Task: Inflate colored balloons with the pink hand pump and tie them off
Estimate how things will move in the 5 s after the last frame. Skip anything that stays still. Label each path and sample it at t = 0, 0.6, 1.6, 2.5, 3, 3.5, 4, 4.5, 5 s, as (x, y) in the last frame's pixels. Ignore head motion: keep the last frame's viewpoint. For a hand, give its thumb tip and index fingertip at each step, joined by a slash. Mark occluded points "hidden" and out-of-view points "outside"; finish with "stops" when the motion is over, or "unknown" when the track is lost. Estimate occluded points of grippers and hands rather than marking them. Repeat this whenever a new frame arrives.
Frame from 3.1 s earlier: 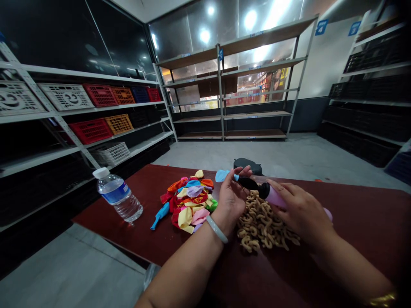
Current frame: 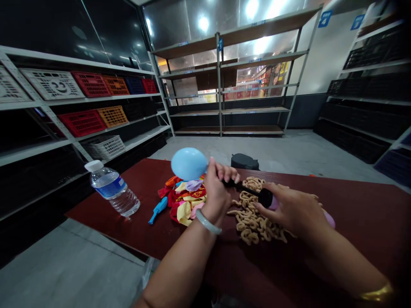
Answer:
light blue balloon: (189, 163) (212, 169) (210, 165) (194, 163) (181, 162) (196, 164) (184, 162) (194, 161) (189, 160)
pink hand pump with black nozzle: (277, 203) (283, 209) (279, 210) (282, 207) (276, 204) (282, 209) (277, 204) (283, 211) (277, 206)
left hand: (213, 157)/(221, 179) (236, 167)/(244, 188) (238, 167)/(243, 188) (223, 161)/(228, 179) (213, 156)/(217, 173) (226, 162)/(230, 179) (219, 158)/(222, 175) (226, 162)/(229, 178) (223, 160)/(227, 177)
right hand: (259, 202)/(262, 184) (255, 208)/(259, 191) (256, 212)/(256, 193) (259, 205)/(263, 190) (261, 205)/(262, 187) (259, 206)/(263, 192) (262, 206)/(261, 188) (261, 206)/(265, 193) (260, 206)/(260, 188)

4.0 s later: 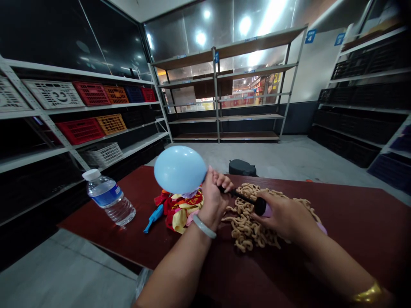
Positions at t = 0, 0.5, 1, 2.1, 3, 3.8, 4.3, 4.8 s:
light blue balloon: (180, 169) (189, 168) (185, 167) (177, 168) (195, 166) (197, 170) (167, 166) (199, 166)
pink hand pump with black nozzle: (268, 210) (275, 217) (270, 212) (269, 206) (269, 211) (272, 213) (280, 204) (273, 212)
left hand: (213, 165)/(216, 181) (220, 169)/(223, 185) (217, 167)/(221, 184) (212, 165)/(214, 180) (226, 171)/(231, 188) (235, 176)/(242, 195) (204, 162)/(210, 179) (238, 175)/(242, 195)
right hand: (256, 212)/(255, 194) (254, 212)/(259, 199) (253, 212)/(254, 194) (256, 208)/(258, 190) (253, 211)/(254, 192) (254, 212)/(255, 195) (269, 207)/(270, 190) (255, 211)/(257, 194)

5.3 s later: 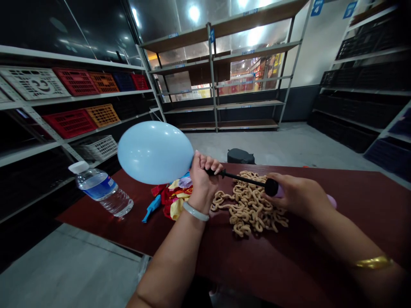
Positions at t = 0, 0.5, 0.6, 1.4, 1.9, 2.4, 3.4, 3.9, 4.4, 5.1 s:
light blue balloon: (155, 152) (192, 156) (193, 156) (174, 156) (191, 156) (172, 154) (278, 141) (299, 135) (294, 135) (225, 128)
pink hand pump with black nozzle: (278, 189) (275, 199) (276, 201) (274, 196) (279, 198) (304, 181) (358, 212) stops
tan twisted rope: (255, 205) (255, 205) (255, 205) (255, 205) (255, 205) (255, 205) (255, 205) (255, 205) (255, 205) (266, 201)
left hand: (200, 150)/(204, 167) (231, 162)/(236, 180) (234, 163)/(240, 182) (221, 158)/(226, 176) (228, 161)/(233, 178) (207, 154)/(213, 166) (273, 195)/(269, 199) (281, 191)/(285, 192) (279, 192)/(273, 201) (239, 159)/(238, 167)
right hand: (265, 193)/(266, 176) (255, 198)/(257, 181) (253, 198)/(254, 181) (255, 198)/(259, 180) (254, 197)/(248, 178) (283, 180)/(285, 168) (261, 190)/(259, 175) (274, 180)/(271, 172) (268, 182)/(269, 170) (314, 198)/(324, 202)

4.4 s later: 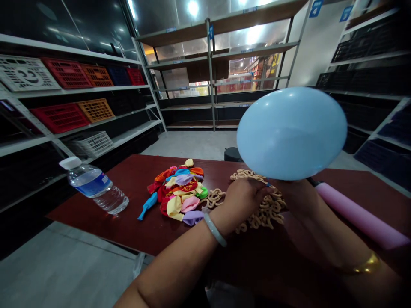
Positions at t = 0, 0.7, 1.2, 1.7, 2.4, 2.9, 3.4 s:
light blue balloon: (292, 133) (224, 126) (239, 125) (242, 131) (243, 137) (252, 139) (252, 137)
left hand: (276, 189)/(269, 199) (237, 157)/(236, 165) (239, 158)/(239, 168) (237, 157)/(239, 167) (244, 162)/(247, 173) (255, 171)/(257, 179) (249, 169)/(250, 176)
right hand: (266, 180)/(266, 169) (309, 196)/(318, 200) (311, 180)/(318, 186) unknown

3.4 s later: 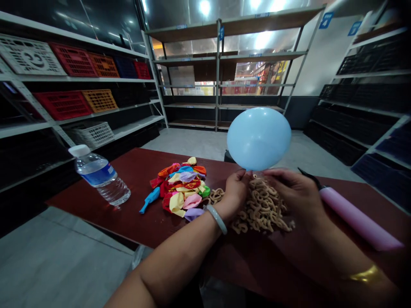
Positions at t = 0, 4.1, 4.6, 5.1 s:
light blue balloon: (259, 139) (253, 136) (243, 136) (254, 139)
left hand: (254, 170)/(254, 177) (245, 160)/(244, 172) (250, 161)/(246, 173) (252, 164)/(251, 175)
right hand: (266, 176)/(262, 171) (264, 173)/(255, 170) (260, 169)/(257, 174) (259, 173)/(257, 176)

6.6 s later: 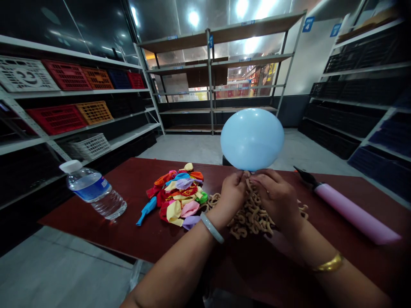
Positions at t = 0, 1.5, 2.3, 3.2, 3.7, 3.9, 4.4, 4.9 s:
light blue balloon: (252, 140) (249, 139) (248, 137) (244, 143) (237, 138) (246, 140) (223, 141) hidden
tan twisted rope: (254, 210) (255, 209) (255, 209) (260, 209) (256, 211) (254, 212) (248, 209) (231, 210)
left hand: (249, 173)/(252, 181) (253, 177)/(257, 183) (252, 177)/(255, 184) (264, 181)/(260, 194) (251, 173)/(252, 183) (250, 177)/(254, 183) (234, 169)/(238, 171) (228, 166)/(234, 166)
right hand: (255, 182)/(249, 179) (254, 181)/(254, 176) (253, 182)/(255, 180) (270, 171)/(284, 171) (252, 176)/(248, 173) (249, 175)/(250, 176) (234, 153)/(238, 159) (198, 162)/(199, 160)

